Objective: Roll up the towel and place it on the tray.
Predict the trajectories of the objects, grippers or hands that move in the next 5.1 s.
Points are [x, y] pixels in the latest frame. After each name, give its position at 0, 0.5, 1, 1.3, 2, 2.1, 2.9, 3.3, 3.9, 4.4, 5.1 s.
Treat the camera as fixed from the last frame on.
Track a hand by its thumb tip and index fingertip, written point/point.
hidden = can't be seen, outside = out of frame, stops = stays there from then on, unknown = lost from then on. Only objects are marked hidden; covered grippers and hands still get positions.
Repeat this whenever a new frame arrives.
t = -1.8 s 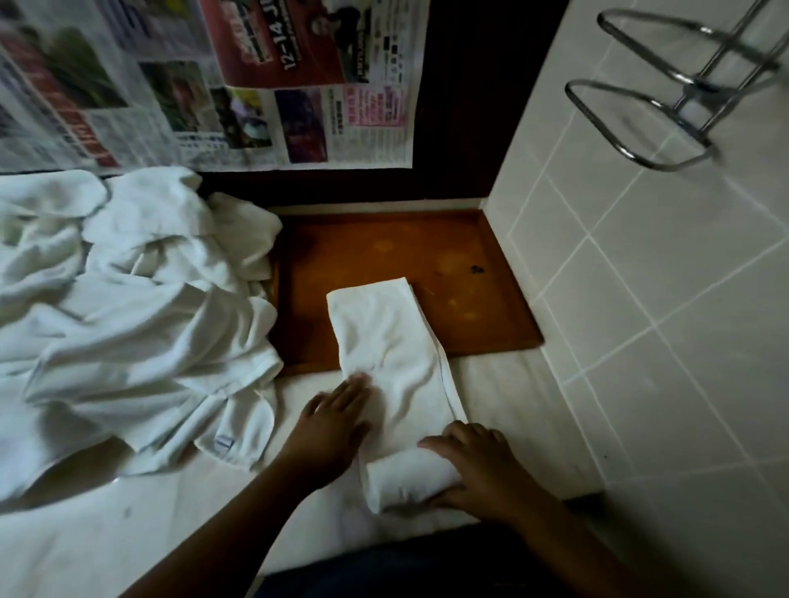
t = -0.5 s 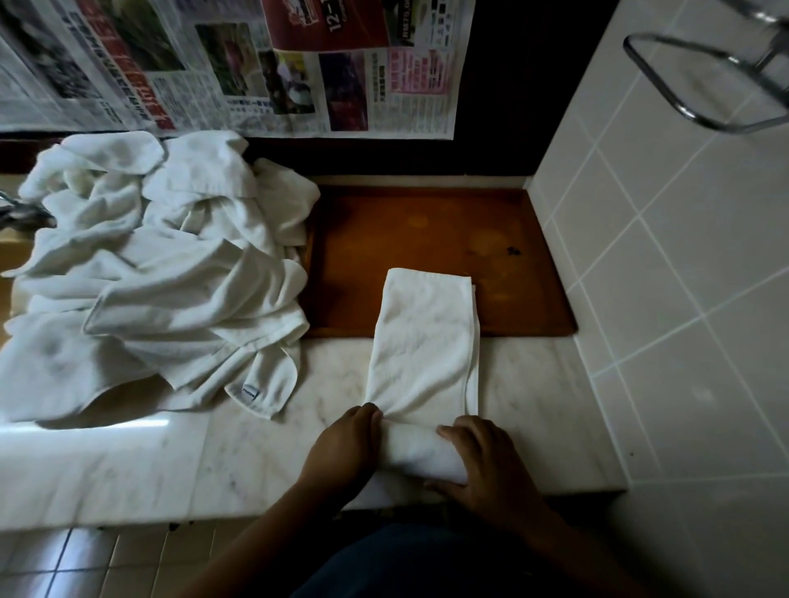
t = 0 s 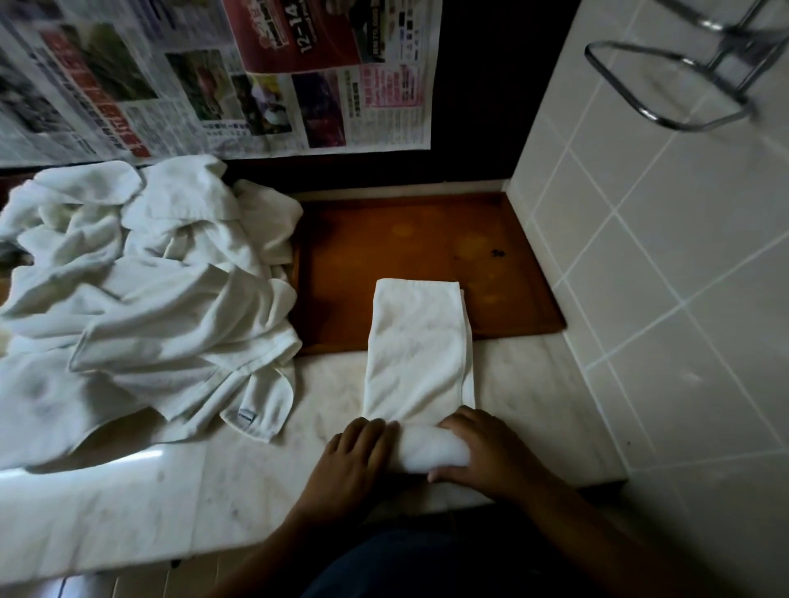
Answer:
left hand: [395, 472]/[389, 425] [412, 457]/[387, 409] [399, 478]/[382, 430] [402, 453]/[373, 406] [384, 472]/[376, 417] [391, 456]/[378, 408] [384, 471]/[375, 418] [390, 444]/[381, 397] [400, 446]/[389, 410] [381, 498]/[384, 422] [390, 474]/[397, 405]
right hand: [425, 475]/[435, 430] [447, 486]/[428, 413] [442, 482]/[435, 424] [438, 494]/[439, 431] [423, 502]/[432, 430] [431, 496]/[432, 431] [400, 469]/[423, 414] [396, 449]/[442, 413] [414, 466]/[426, 410] [414, 465]/[421, 418] [424, 452]/[424, 398]

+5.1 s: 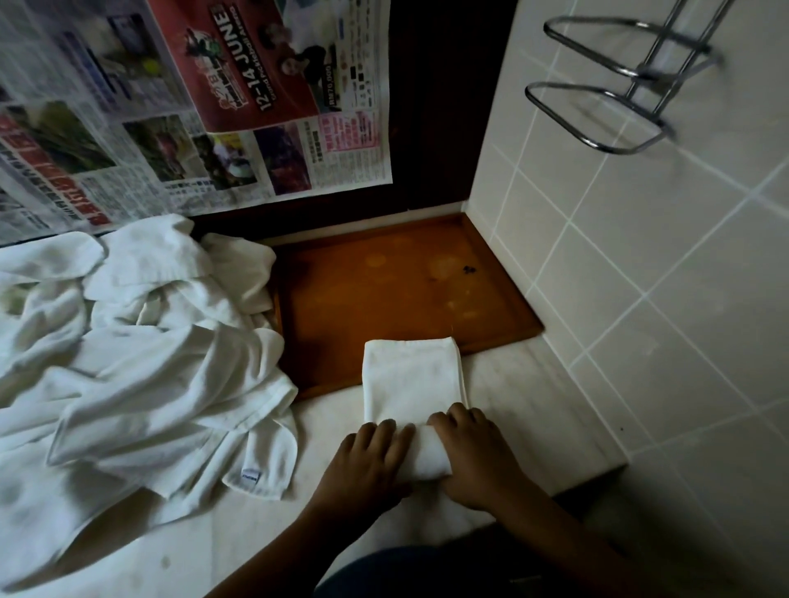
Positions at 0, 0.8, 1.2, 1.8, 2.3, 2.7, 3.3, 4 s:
white hand towel: [414, 412] [404, 423] [405, 427] [409, 427] [405, 423] [414, 430] stops
left hand: [410, 506]/[404, 433] [366, 421]/[365, 393] [382, 420]/[388, 368] [392, 375]/[375, 336] [424, 478]/[407, 435] [418, 444]/[397, 453] [416, 501]/[387, 449] [422, 502]/[385, 442]
right hand: [438, 476]/[429, 421] [444, 473]/[428, 424] [440, 474]/[425, 423] [442, 475]/[428, 426] [445, 481]/[437, 432] [452, 481]/[440, 438] [445, 484]/[442, 429] [457, 481]/[433, 428]

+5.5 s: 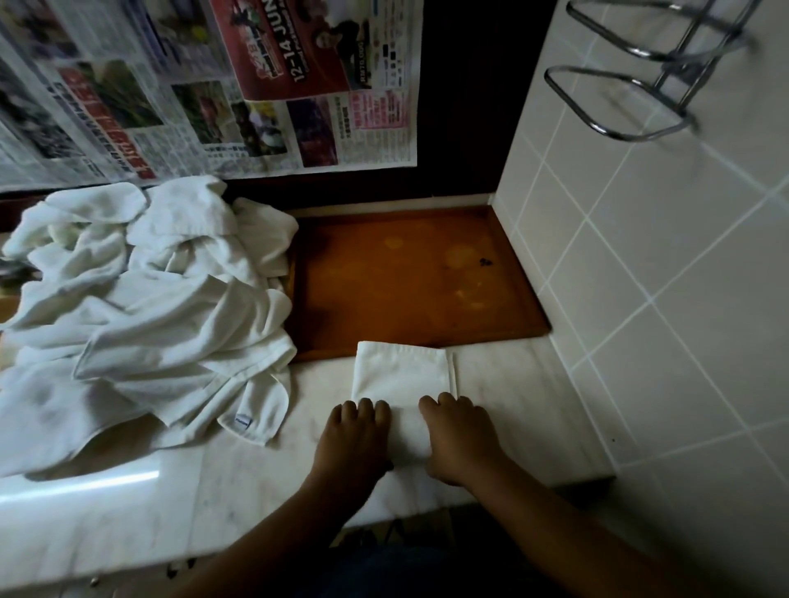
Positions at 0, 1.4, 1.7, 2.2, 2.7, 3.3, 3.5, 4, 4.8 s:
left hand: [391, 472]/[375, 414] [400, 452]/[381, 398] [398, 450]/[382, 392] [396, 477]/[388, 410] [404, 446]/[398, 383] [394, 467]/[384, 401] [397, 446]/[392, 386] [392, 463]/[385, 396] [386, 416]/[340, 377]
right hand: [430, 454]/[425, 412] [423, 453]/[426, 401] [425, 454]/[428, 400] [427, 460]/[429, 406] [442, 448]/[433, 397] [442, 449]/[428, 386] [442, 441]/[430, 381] [431, 441]/[423, 383] [416, 433]/[432, 386]

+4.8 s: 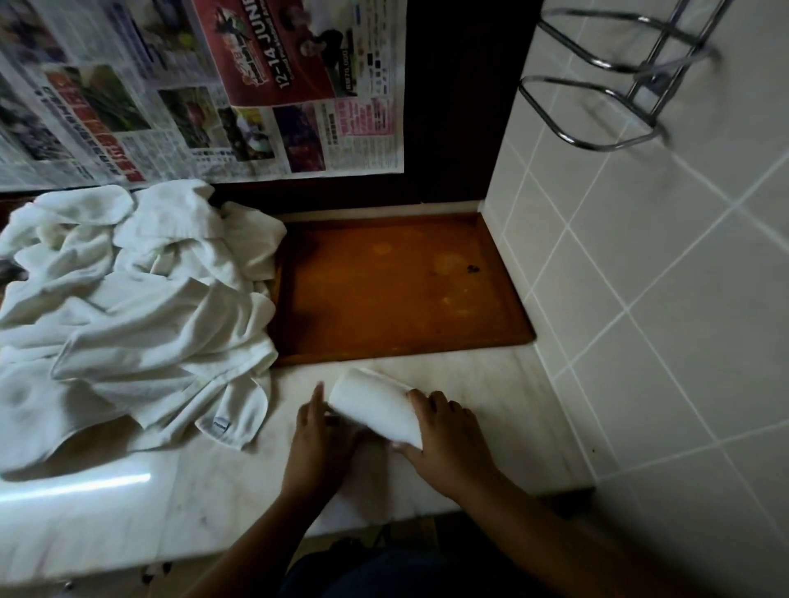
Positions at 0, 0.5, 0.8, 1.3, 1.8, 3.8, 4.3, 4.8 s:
white hand towel: [381, 408] [382, 409] [358, 389] [297, 371] [277, 349] [282, 359] [308, 331] [362, 301]
left hand: [363, 422]/[319, 381] [381, 382]/[377, 385] [354, 353]/[353, 361] [288, 319]/[299, 325] [248, 292]/[271, 303] [292, 365]/[265, 333] [266, 298]/[260, 292] [328, 277]/[330, 283]
right hand: [393, 440]/[412, 392] [380, 447]/[406, 399] [349, 422]/[371, 387] [279, 393]/[287, 380] [291, 348]/[288, 367] unknown

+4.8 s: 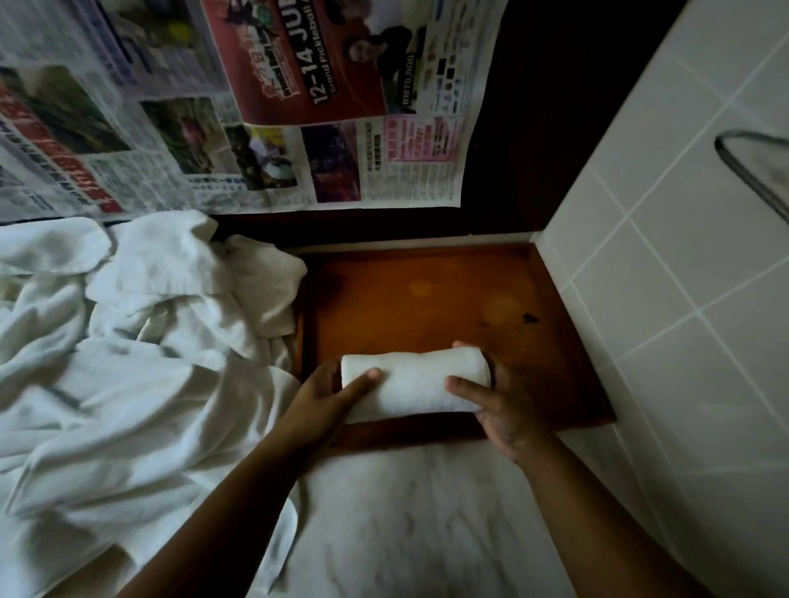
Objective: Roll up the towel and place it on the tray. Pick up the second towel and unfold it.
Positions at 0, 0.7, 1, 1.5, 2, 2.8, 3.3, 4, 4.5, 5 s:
white hand towel: [414, 383] [497, 259] [499, 259] [502, 258] [502, 258] [502, 258] [502, 258] [502, 258] hidden hidden
white hand towel: [142, 429] [142, 429] [142, 429] [142, 429] [142, 429] [142, 429] [142, 429] [146, 452] [370, 303] hidden
left hand: [380, 369]/[377, 366] [474, 260]/[464, 272] [478, 269]/[460, 262] [407, 451]/[414, 451] outside outside/[258, 597] [47, 508]/[20, 461] [80, 454]/[68, 486] unknown
right hand: [442, 387]/[451, 346] [525, 264]/[542, 242] [508, 334]/[518, 304] [469, 416]/[463, 399] [400, 553]/[394, 550] [333, 570]/[317, 550] [207, 494]/[201, 481] [133, 566]/[142, 456] [623, 119]/[637, 87] unknown

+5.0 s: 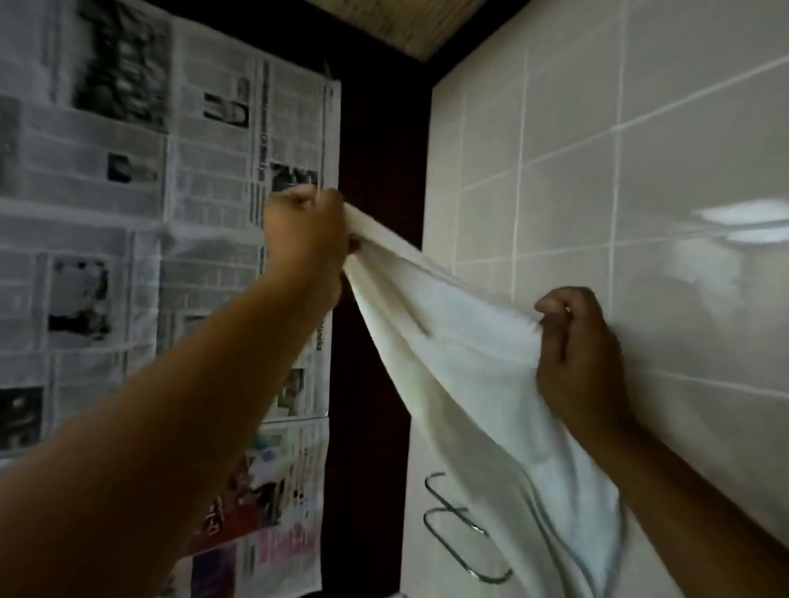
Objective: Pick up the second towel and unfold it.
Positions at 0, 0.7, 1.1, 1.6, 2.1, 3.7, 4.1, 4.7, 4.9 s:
white hand towel: [493, 413] [309, 427] [272, 429] [221, 432] [297, 424] [238, 409] [282, 395] [276, 374] [272, 447]
left hand: [332, 200]/[338, 199] [241, 242]/[250, 232] unknown
right hand: [546, 301]/[537, 312] [349, 330]/[361, 319] [341, 319]/[341, 323] [118, 347]/[228, 277] [254, 299]/[270, 284] [246, 265]/[255, 259] [332, 233]/[346, 225] [360, 238]/[355, 242] [336, 335]/[339, 331]

